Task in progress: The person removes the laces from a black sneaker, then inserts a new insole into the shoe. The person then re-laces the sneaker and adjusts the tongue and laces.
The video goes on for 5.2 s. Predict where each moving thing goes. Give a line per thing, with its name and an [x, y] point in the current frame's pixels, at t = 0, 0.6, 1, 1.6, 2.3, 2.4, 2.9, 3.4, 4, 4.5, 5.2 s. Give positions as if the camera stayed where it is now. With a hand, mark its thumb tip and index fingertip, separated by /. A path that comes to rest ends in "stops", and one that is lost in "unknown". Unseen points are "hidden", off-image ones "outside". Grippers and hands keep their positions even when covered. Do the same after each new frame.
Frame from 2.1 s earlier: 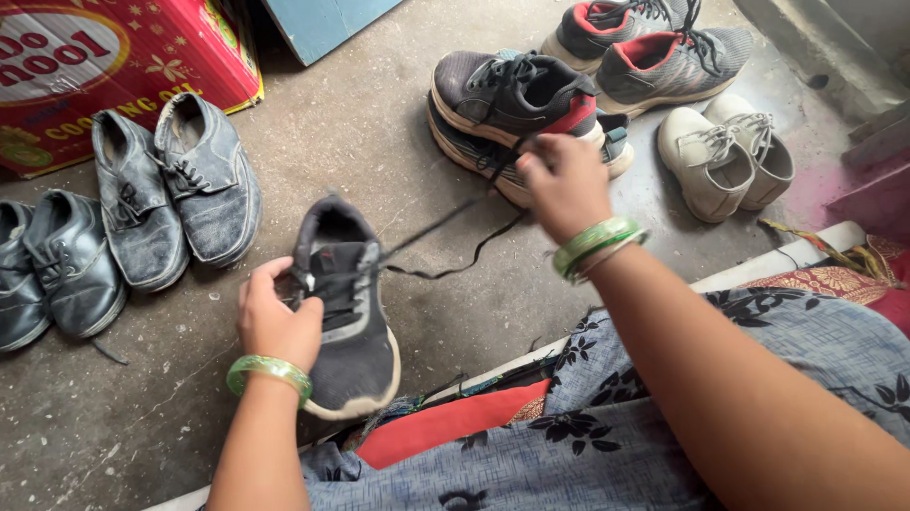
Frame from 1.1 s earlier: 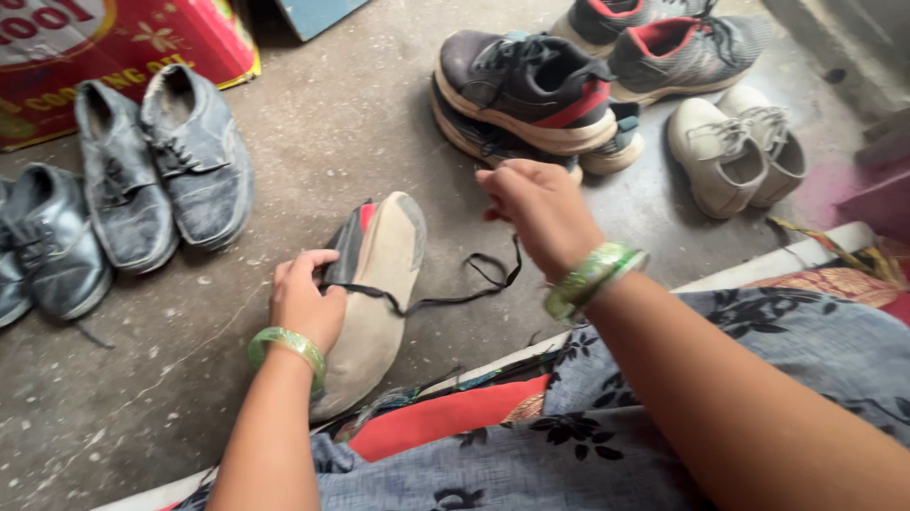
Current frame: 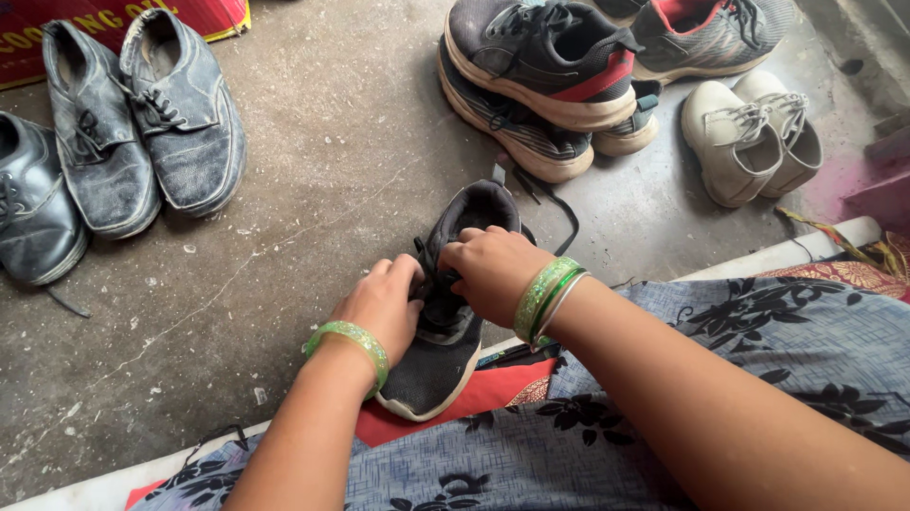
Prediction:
black sneaker with cream sole: [446, 301] [447, 304] [418, 286] [416, 221] [436, 215] [428, 217] [375, 218] [374, 234] [376, 242] [371, 249] [386, 261]
black shoelace: [434, 277] [436, 280] [417, 274] [417, 245] [419, 218] [416, 214] [375, 219] [382, 230] [374, 238] [381, 233] [380, 214]
left hand: [414, 306]/[411, 282] [408, 308]/[418, 303] [394, 263]/[402, 254] [385, 244]/[377, 238] [389, 257]/[370, 232] [401, 265]/[386, 245] [352, 232]/[369, 240] [368, 246]/[391, 251] [354, 250]/[364, 257] [346, 236]/[366, 250] [360, 238]/[369, 201]
right hand: [458, 290]/[453, 272] [456, 280]/[451, 234] [432, 287]/[454, 197] [436, 237]/[460, 143] [461, 209]/[492, 143] [457, 211]/[499, 138] [432, 262]/[438, 148] [417, 276]/[427, 243] [427, 271]/[431, 249] [419, 285]/[428, 253] [422, 288]/[427, 266]

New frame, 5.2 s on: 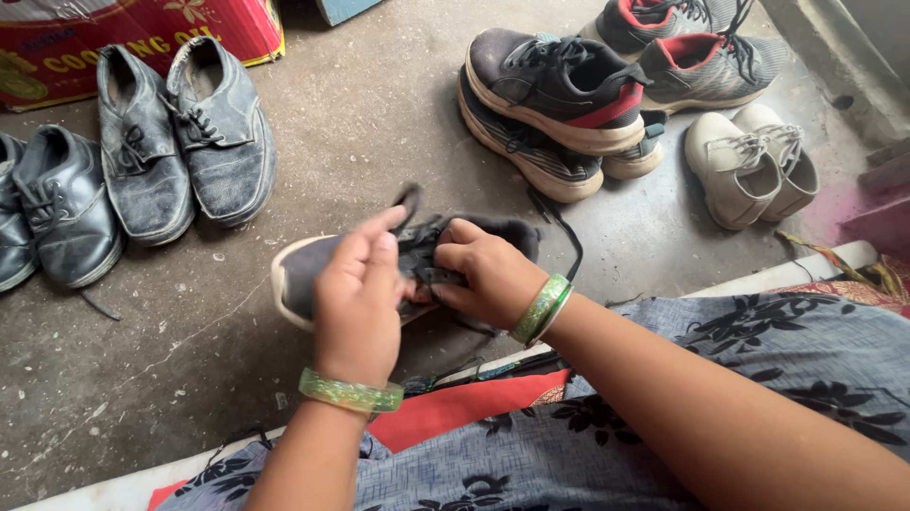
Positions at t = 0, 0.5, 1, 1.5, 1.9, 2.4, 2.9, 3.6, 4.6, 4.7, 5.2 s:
black sneaker with cream sole: [405, 267] [428, 266] [431, 271] [446, 258] [457, 254] [440, 267] [472, 236] [450, 260] [424, 279] stops
black shoelace: [407, 220] [361, 213] [398, 251] [413, 255] [297, 252] [393, 252] [297, 243] [306, 253] [353, 264] [347, 267] [338, 266]
left hand: [389, 240]/[396, 208] [316, 249]/[271, 212] [416, 299]/[411, 279] [452, 315]/[433, 334] [220, 247]/[228, 262] [426, 280]/[408, 279] [136, 239]/[162, 260] [432, 283]/[410, 246] [272, 264]/[237, 236] [314, 268]/[289, 241] [355, 260]/[340, 276]
right hand: [438, 293]/[444, 272] [441, 287]/[462, 267] [442, 295]/[456, 276] [457, 274]/[465, 256] [454, 269]/[469, 250] [443, 287]/[459, 266] [456, 257]/[482, 237] [440, 278]/[463, 258] [435, 308]/[447, 285] [427, 315]/[441, 292] [424, 315]/[436, 291]

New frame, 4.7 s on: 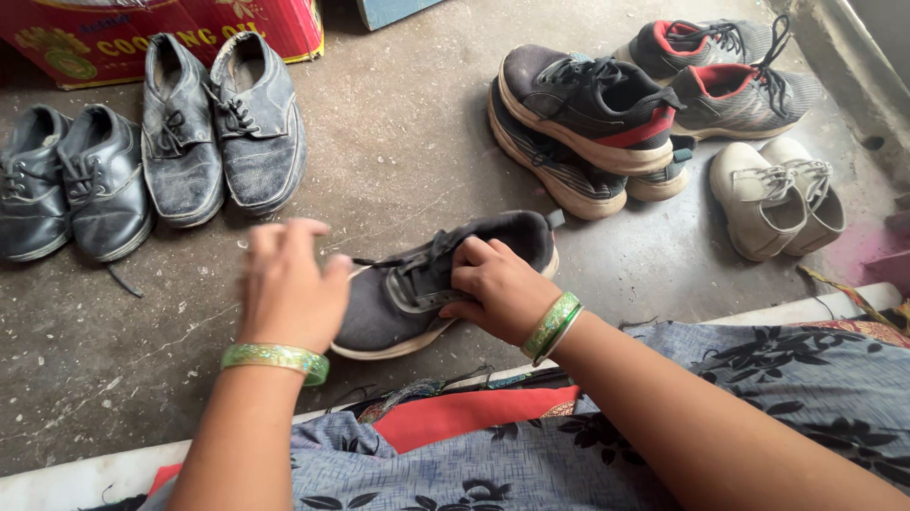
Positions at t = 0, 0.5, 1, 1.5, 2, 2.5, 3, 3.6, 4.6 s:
black sneaker with cream sole: [434, 284] [440, 281] [443, 260] [432, 258] [439, 241] [439, 252] [444, 255] [491, 282] [474, 255]
black shoelace: [373, 264] [364, 262] [374, 253] [369, 246] [388, 225] [410, 238] [370, 233] [386, 263] [383, 250]
left hand: [341, 262]/[318, 234] [382, 258]/[364, 272] [408, 263]/[410, 272] [399, 252]/[404, 271] [397, 240]/[411, 270] [366, 258]/[360, 303] [315, 238]/[328, 276] [477, 283]/[478, 306] [411, 270]/[431, 309]
right hand: [447, 317]/[462, 295] [444, 317]/[458, 294] [453, 295]/[468, 275] [447, 305]/[464, 283] [453, 292]/[469, 268] [452, 294]/[467, 272] [461, 291]/[472, 268] [462, 277]/[478, 251] [491, 263]/[477, 230]

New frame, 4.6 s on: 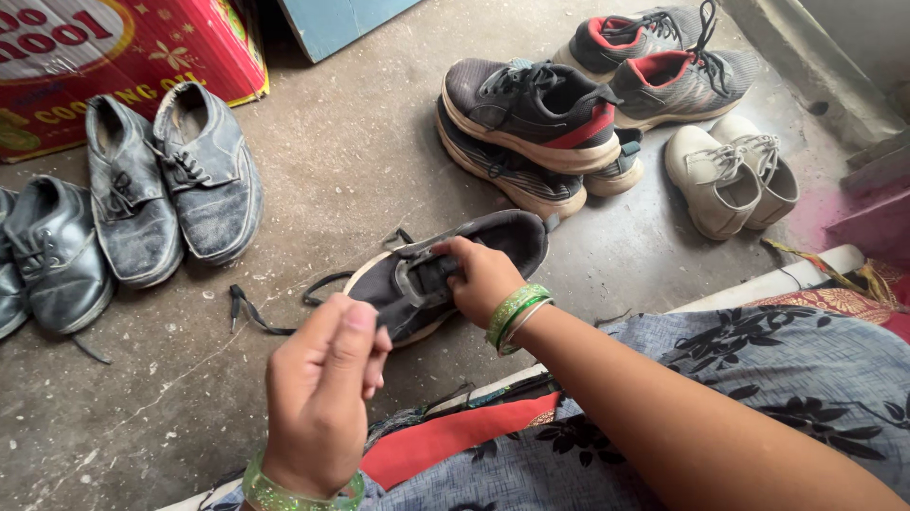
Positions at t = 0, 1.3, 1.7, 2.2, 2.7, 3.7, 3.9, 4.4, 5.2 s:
black sneaker with cream sole: [441, 275] [447, 287] [439, 293] [437, 285] [419, 286] [429, 287] [438, 282] [382, 292] [401, 272]
black shoelace: [327, 294] [315, 312] [303, 313] [312, 314] [356, 298] [354, 290] [333, 289] [316, 311] [379, 212]
white cotton wad: hidden hidden hidden hidden hidden hidden [418, 251] [352, 274] [335, 257]
left hand: [356, 311]/[385, 345] [428, 305]/[434, 301] [423, 301]/[417, 300] [418, 274]/[426, 289] [378, 260]/[381, 263] [418, 259]/[421, 248] [393, 246]/[396, 243] [252, 232]/[256, 249] [401, 309]/[376, 279]
right hand: [459, 281]/[442, 251] [454, 326]/[442, 277] [449, 326]/[433, 270] [447, 330]/[429, 275] [430, 338]/[409, 280] [441, 270]/[487, 254] [435, 273]/[450, 258] [412, 312]/[429, 218] [445, 300]/[464, 204]

